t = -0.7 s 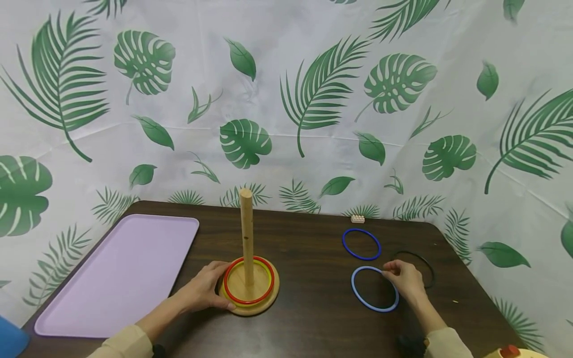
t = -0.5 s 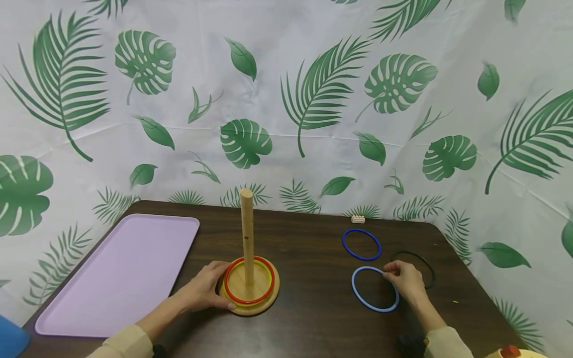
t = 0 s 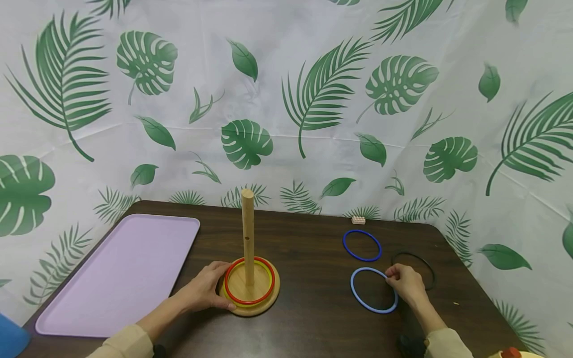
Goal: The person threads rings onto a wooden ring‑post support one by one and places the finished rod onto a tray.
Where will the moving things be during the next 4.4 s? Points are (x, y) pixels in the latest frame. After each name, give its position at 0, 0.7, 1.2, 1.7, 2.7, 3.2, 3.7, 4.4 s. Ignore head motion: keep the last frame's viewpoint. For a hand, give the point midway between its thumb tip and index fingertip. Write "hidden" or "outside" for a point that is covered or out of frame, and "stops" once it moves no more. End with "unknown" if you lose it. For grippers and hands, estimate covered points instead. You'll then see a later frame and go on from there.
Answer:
light blue ring: (373, 290) (368, 287) (350, 266) (329, 236) (259, 209) (252, 240) (249, 271) (250, 278)
right hand: (391, 278) (387, 276) (370, 253) (350, 224) (284, 194) (274, 223) (270, 252) (269, 259)

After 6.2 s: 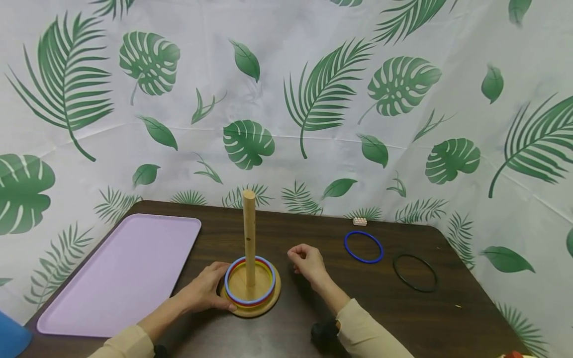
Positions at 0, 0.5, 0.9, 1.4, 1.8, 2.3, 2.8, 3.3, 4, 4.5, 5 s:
dark blue ring: (364, 247) (364, 247) (364, 247) (364, 247) (363, 247) (363, 247) (360, 250) (355, 252) (328, 231) (302, 206) (272, 203)
right hand: (292, 254) (326, 245) (362, 239) (381, 243) (385, 241) (382, 243) (381, 247) (375, 251) (347, 228) (322, 201) (295, 194)

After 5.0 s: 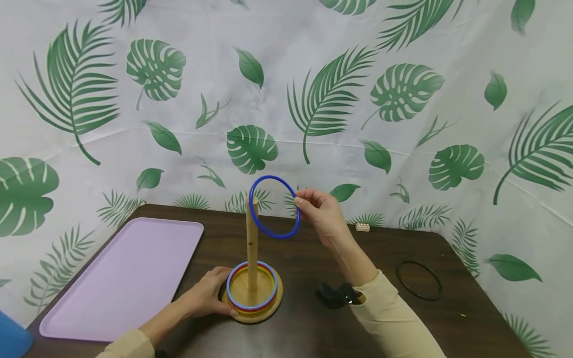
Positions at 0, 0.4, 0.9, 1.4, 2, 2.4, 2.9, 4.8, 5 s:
dark blue ring: (275, 207) (259, 215) (257, 259) (255, 281) (255, 283) stops
right hand: (298, 198) (284, 204) (277, 244) (273, 260) (272, 261) (270, 263) (270, 264) (450, 272) (446, 276)

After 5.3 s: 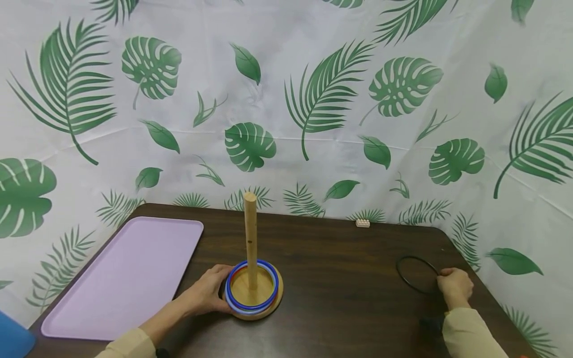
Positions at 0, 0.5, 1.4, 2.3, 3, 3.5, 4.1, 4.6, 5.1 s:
black ring: (419, 274) (417, 275) (385, 252) (364, 234) (337, 218) (311, 212) (282, 213) (263, 215) (252, 220)
right hand: (446, 275) (443, 278) (407, 251) (385, 229) (356, 209) (330, 198) (302, 196) (283, 196) (272, 201)

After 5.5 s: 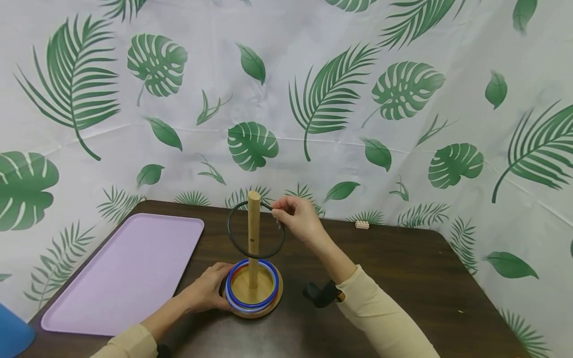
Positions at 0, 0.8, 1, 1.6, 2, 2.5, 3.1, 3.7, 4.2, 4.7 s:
black ring: (256, 230) (260, 274) (257, 280) (255, 281) stops
left hand: (241, 288) (239, 288) (240, 288) (240, 288) (240, 288) (241, 288) (241, 287) (241, 287) (241, 287) (228, 279)
right hand: (275, 211) (277, 252) (273, 258) (270, 259) (271, 259) (271, 260) (271, 260) (275, 257) (268, 256) (252, 258)

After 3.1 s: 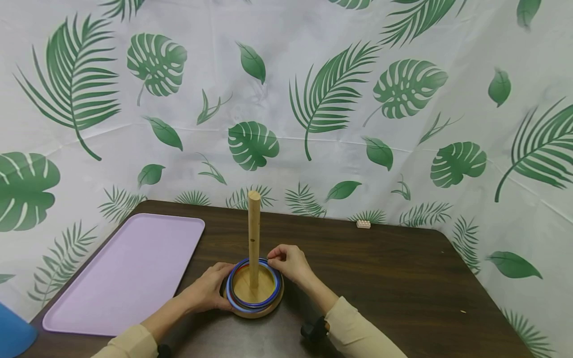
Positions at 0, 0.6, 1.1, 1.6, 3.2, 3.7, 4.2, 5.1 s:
light blue ring: (252, 286) (252, 286) (252, 286) (252, 286) (275, 291) (281, 290) (293, 278) (303, 271)
dark blue ring: (254, 282) (254, 282) (254, 282) (254, 282) (278, 287) (284, 285) (295, 274) (306, 267)
black ring: (254, 283) (254, 285) (254, 285) (254, 285) (277, 288) (283, 287) (295, 275) (305, 268)
wooden ring post with round base: (253, 263) (253, 263) (253, 263) (254, 263) (282, 265) (288, 263) (300, 253) (311, 245)
lavender plastic tray: (132, 271) (132, 271) (132, 271) (132, 271) (137, 272) hidden hidden (269, 282)
left hand: (242, 287) (242, 287) (242, 287) (229, 279) (107, 255) unknown
right hand: (272, 260) (276, 257) (269, 256) (253, 258) (280, 258) (287, 256) (298, 247) (311, 238)

